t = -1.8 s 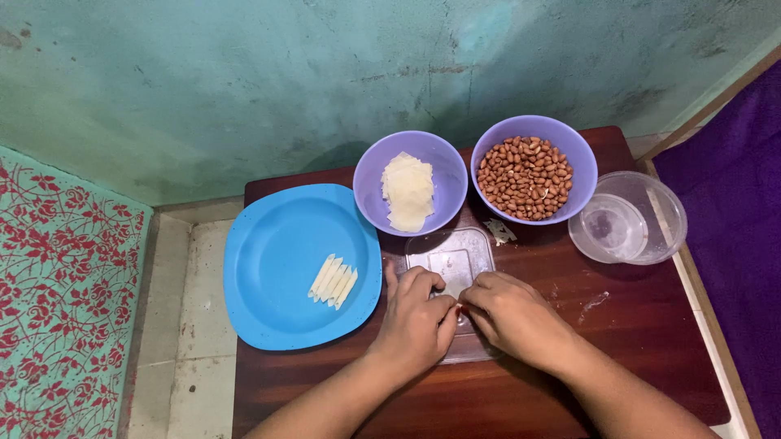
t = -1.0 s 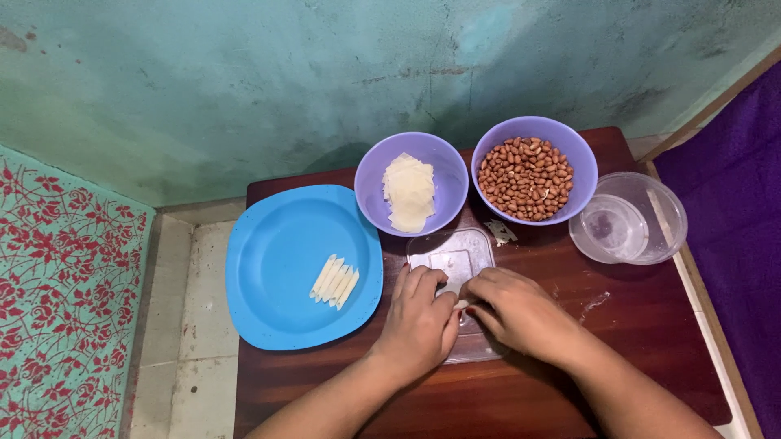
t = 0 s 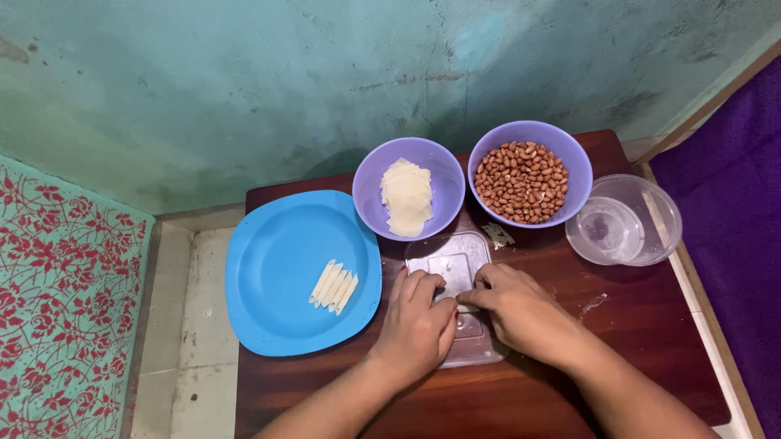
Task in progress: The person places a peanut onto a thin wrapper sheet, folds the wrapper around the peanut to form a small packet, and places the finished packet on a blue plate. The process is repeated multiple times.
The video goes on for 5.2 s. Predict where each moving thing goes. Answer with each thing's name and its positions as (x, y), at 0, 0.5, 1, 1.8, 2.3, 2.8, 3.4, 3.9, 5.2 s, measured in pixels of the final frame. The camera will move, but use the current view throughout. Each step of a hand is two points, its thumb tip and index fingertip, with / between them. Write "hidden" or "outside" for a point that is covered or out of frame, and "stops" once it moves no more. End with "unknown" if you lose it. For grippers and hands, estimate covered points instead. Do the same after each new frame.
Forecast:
right hand: (487, 308)/(455, 299) (652, 229)/(617, 221) (632, 233)/(627, 213) (490, 311)/(463, 296) (485, 316)/(458, 297) (489, 312)/(458, 291) (485, 316)/(461, 295) (466, 314)/(470, 316) (466, 310)/(466, 312)

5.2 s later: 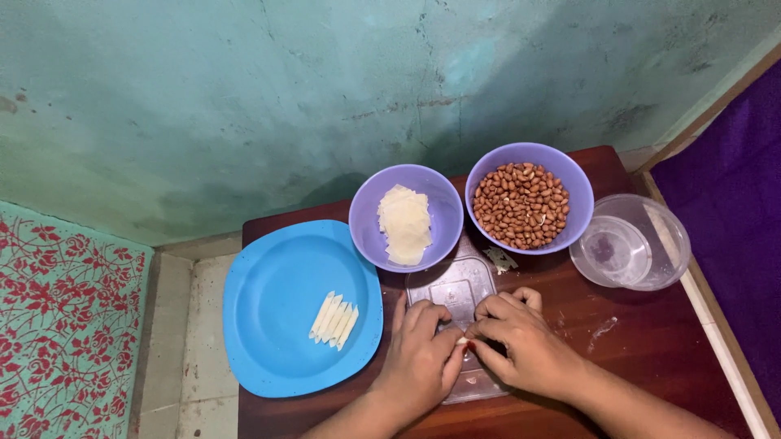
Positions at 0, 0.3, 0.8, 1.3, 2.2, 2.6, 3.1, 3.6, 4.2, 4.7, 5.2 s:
rolled wrapper packet: (463, 340) (462, 333) (470, 340) (470, 359) (461, 293) (455, 293) (461, 303) (457, 333) (457, 332) (459, 332) (457, 339)
left hand: (460, 345)/(458, 337) (457, 335)/(453, 332) (457, 347)/(460, 347) (459, 361)/(463, 363) (451, 339)/(438, 279) (443, 312)/(448, 304) (454, 319)/(457, 310) (452, 338)/(456, 332) (455, 337)/(457, 326) (453, 336)/(454, 331) (458, 346)/(456, 338)
right hand: (472, 342)/(471, 344) (468, 354)/(459, 320) (459, 361)/(460, 300) (464, 371)/(448, 337) (459, 304)/(456, 298) (446, 297)/(446, 298) (452, 306)/(454, 307) (458, 348)/(461, 312) (460, 339)/(452, 329) (462, 342)/(459, 319) (461, 343)/(453, 330)

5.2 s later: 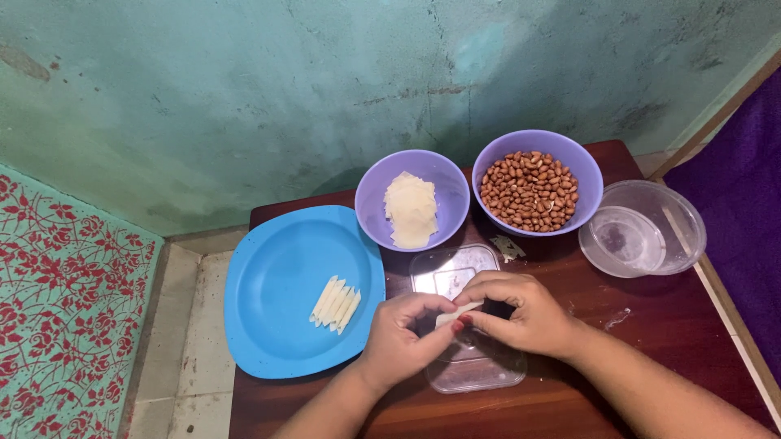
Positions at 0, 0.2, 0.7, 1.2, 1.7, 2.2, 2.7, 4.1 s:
left hand: (459, 321)/(457, 314) (460, 321)/(458, 314) (457, 318)/(455, 318) (451, 318)/(447, 284) (448, 314)/(450, 278) (461, 324)/(464, 313) (455, 326)/(458, 319) (454, 322)/(453, 318)
right hand: (462, 317)/(454, 305) (461, 317)/(453, 309) (459, 322)/(455, 316) (457, 333)/(445, 311) (456, 325)/(451, 318) (462, 320)/(457, 316) (461, 327)/(459, 329) (463, 326)/(455, 307)

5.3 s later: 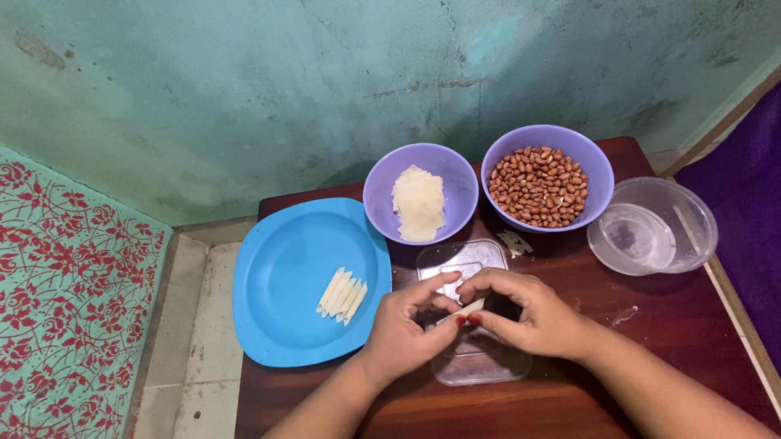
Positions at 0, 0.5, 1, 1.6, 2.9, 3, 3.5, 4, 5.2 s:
rolled wrapper packet: (463, 312) (463, 320) (468, 315) (468, 309) (463, 309) (464, 309) (434, 287) (314, 256) (324, 282)
left hand: (461, 318)/(462, 277) (465, 326)/(468, 282) (460, 323)/(460, 275) (459, 321)/(460, 273) (462, 316)/(454, 281) (462, 315)/(454, 280) (428, 297)/(439, 289) (307, 267)/(313, 255) (315, 282)/(322, 265)
right hand: (472, 316)/(462, 295) (473, 316)/(457, 292) (473, 333)/(453, 301) (471, 326)/(458, 293) (472, 314)/(459, 276) (474, 313)/(459, 276) (475, 314)/(469, 260) (470, 318)/(457, 285) (465, 322)/(451, 303)

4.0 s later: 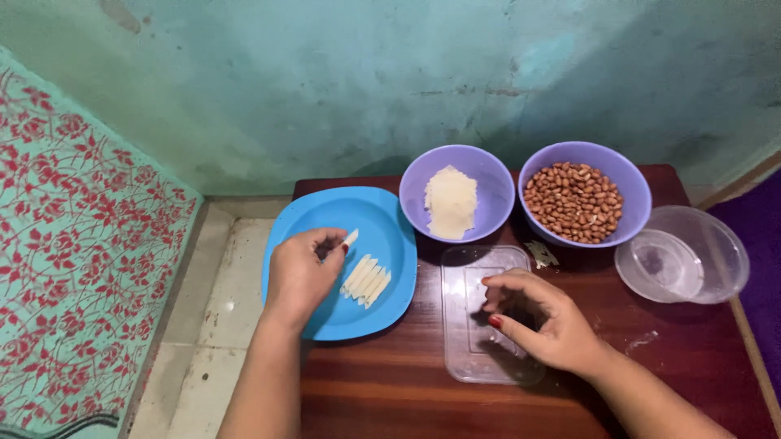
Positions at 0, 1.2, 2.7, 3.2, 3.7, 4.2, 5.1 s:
rolled wrapper packet: (349, 239) (352, 265) hidden hidden hidden (352, 269) (352, 269)
thin square wrapper sheet: hidden (450, 204) (460, 204) (458, 217) (480, 218) (488, 327) (500, 325)
left hand: (340, 248)/(346, 238) (343, 264)/(350, 249) (442, 207)/(440, 211) (435, 192)/(445, 189) (456, 205)/(457, 206) (465, 313)/(474, 309) (490, 370)/(489, 308)
right hand: (494, 318)/(485, 284) (489, 321)/(477, 301) (490, 315)/(494, 319) (491, 317)/(497, 319) (502, 301)/(504, 300) (500, 315)/(489, 273) (674, 186)/(657, 174)

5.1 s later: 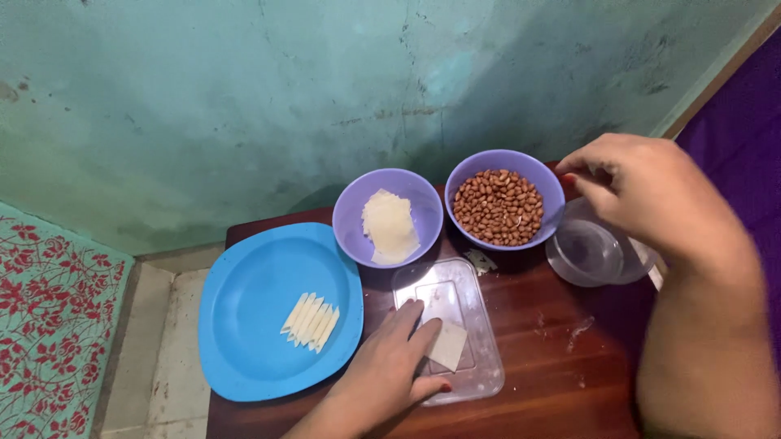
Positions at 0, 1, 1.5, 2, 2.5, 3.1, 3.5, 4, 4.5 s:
thin square wrapper sheet: (447, 344) (442, 337) (441, 340) (434, 333) (433, 331) (431, 332) (432, 347) (443, 342) (438, 340)
left hand: (449, 388)/(437, 326) (440, 371)/(433, 321) (437, 365)/(439, 311) (446, 370)/(431, 359) (443, 364)/(436, 348) (440, 364)/(432, 366) (433, 387)/(419, 381) (457, 405)/(436, 347) (449, 391)/(424, 348)
right hand: (574, 181)/(559, 171) (535, 207)/(516, 199) (472, 344)/(461, 346) (453, 359)/(441, 346) (465, 343)/(442, 337) (448, 371)/(441, 341) (446, 357)/(449, 358) (458, 359)/(434, 325) (451, 364)/(429, 312)

